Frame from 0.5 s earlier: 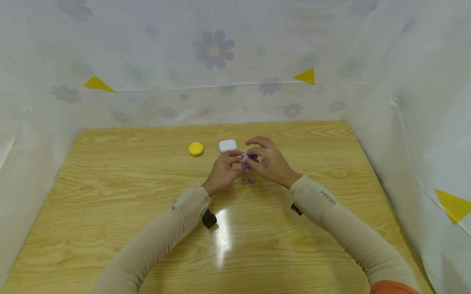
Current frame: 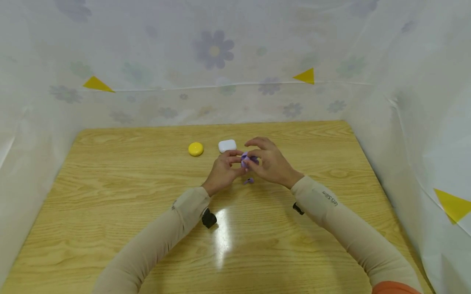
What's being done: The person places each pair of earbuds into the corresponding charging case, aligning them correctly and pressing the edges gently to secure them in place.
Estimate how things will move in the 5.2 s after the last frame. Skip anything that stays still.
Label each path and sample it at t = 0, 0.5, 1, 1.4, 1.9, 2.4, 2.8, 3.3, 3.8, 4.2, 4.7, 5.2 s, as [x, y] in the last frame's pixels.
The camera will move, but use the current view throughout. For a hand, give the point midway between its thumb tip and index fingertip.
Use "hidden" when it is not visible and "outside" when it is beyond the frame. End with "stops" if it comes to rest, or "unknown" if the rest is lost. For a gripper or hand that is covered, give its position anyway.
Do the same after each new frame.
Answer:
purple earbud: [249, 180] [249, 180] [249, 180] [249, 180] [249, 180] [249, 181] [253, 178] [260, 156] [255, 158] [251, 161] [249, 163] [248, 165]
right hand: [248, 161] [248, 162] [249, 160] [261, 150] [254, 178] [252, 180] [256, 176] [263, 158] [257, 158] [254, 160] [252, 163] [252, 166]

